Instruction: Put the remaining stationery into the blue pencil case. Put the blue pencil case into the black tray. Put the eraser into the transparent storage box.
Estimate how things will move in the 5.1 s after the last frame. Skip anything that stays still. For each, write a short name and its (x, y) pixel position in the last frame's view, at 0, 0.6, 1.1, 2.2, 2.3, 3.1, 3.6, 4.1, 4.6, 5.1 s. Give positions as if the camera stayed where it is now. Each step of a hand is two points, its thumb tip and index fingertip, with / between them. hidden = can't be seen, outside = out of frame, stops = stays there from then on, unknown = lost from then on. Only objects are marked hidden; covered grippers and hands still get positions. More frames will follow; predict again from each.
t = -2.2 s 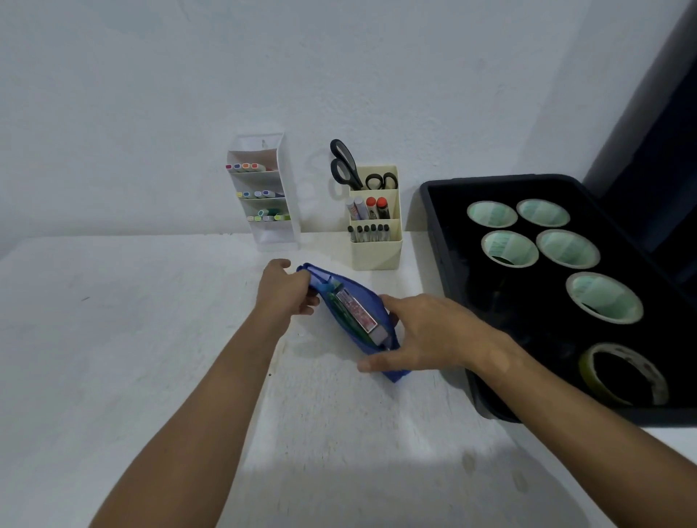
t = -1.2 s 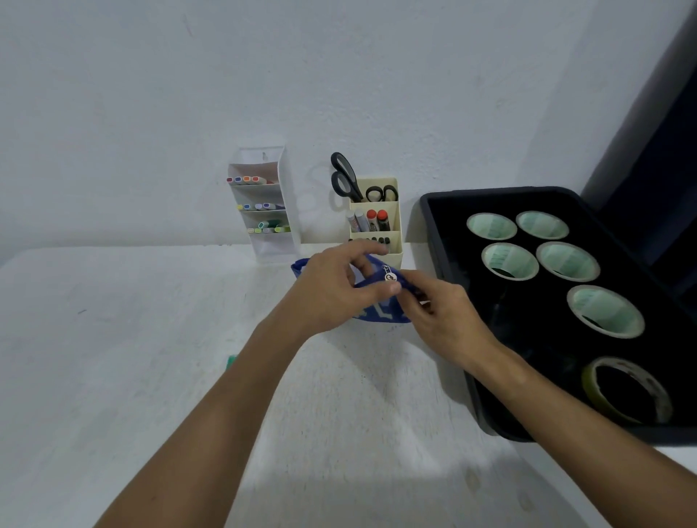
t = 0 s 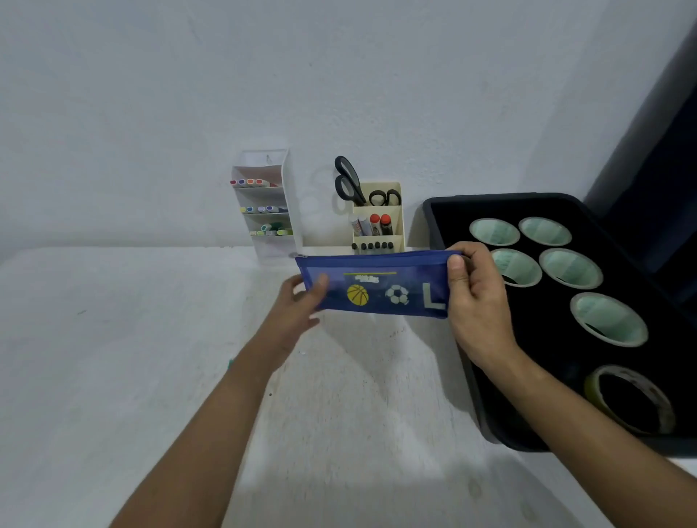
blue pencil case: (378, 284) (358, 296) (375, 298) (560, 295) (554, 318) (510, 350) (513, 352) (511, 353) (535, 360) (488, 332)
left hand: (327, 272)/(320, 278) (329, 242)/(338, 241) (375, 270)/(377, 269) (514, 226)/(476, 193) (505, 250)/(496, 233) (479, 313)/(471, 290) (463, 315)/(474, 304) (471, 315)/(473, 309) (441, 272)/(449, 254) (221, 410)/(208, 374)
right hand: (452, 255)/(441, 254) (380, 314)/(374, 299) (389, 300)/(385, 294) (559, 308)/(551, 289) (550, 330)/(538, 310) (506, 363)/(506, 314) (528, 408)/(509, 329) (544, 415)/(509, 328) (468, 317)/(473, 264) (251, 362)/(239, 336)

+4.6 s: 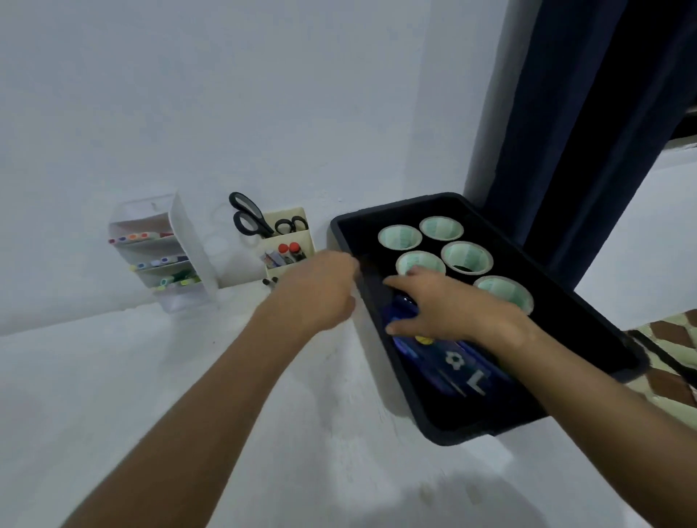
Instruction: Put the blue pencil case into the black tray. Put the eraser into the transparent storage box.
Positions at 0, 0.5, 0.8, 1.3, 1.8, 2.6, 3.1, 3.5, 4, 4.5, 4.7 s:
blue pencil case: (444, 357) (403, 337) stops
green and blue eraser: (155, 453) (155, 453) (153, 466) (202, 411) (196, 396) (197, 368) (184, 304) (171, 296) (171, 293) stops
white and red eraser: hidden (161, 514) (158, 512) (149, 464) (149, 449) (146, 405) (165, 311) (172, 307) (183, 301) stops
left hand: (351, 291)/(357, 271) (138, 510)/(117, 470) outside/(140, 497) (169, 472)/(141, 480) (167, 468)/(150, 432) (161, 408)/(133, 401) (171, 313)/(162, 316) (174, 309)/(168, 309) (175, 304)/(183, 298) (176, 308)/(187, 305) (177, 311)/(185, 296)
right hand: (383, 329)/(380, 276) (166, 441)/(149, 415) (147, 489)/(129, 461) (204, 429)/(171, 406) (207, 417)/(172, 379) (208, 374)/(215, 350) (197, 307)/(202, 297) (189, 304)/(195, 294) (204, 298)/(200, 307) stops

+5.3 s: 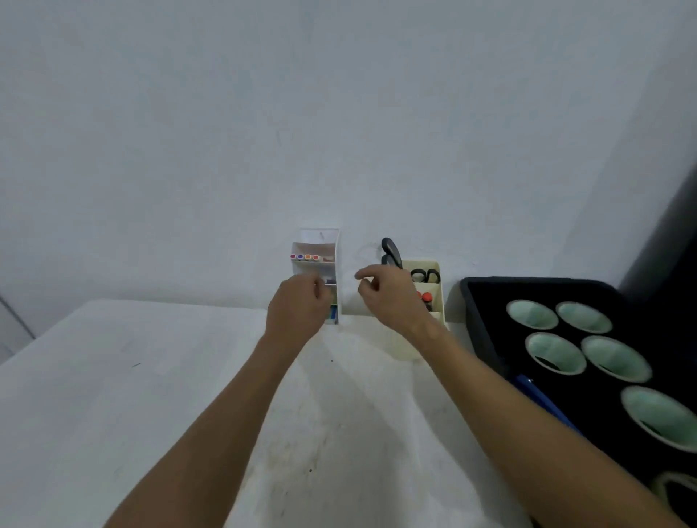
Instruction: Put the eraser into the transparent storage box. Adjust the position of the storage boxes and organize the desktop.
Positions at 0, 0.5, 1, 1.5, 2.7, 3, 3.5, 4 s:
transparent tiered storage box: (317, 272) (316, 277) (318, 275) (341, 276) (351, 277) stops
cream desk organizer: (423, 299) (423, 299) (404, 307) (395, 307) (403, 311) stops
black tray: (588, 381) (588, 381) (588, 381) (588, 381) (588, 381) (588, 381) (551, 395) (536, 386)
left hand: (321, 282)/(317, 294) (303, 275)/(304, 280) (303, 271)/(306, 270) (326, 275)/(333, 274) (397, 287)/(385, 264) (554, 324)/(536, 299) (602, 428)/(562, 392) (522, 446)/(508, 409)
right hand: (367, 279)/(357, 275) (441, 306)/(435, 308) (412, 303)/(407, 302) (412, 304)/(406, 299) (461, 289)/(463, 276) (622, 334)/(612, 311) outside outside

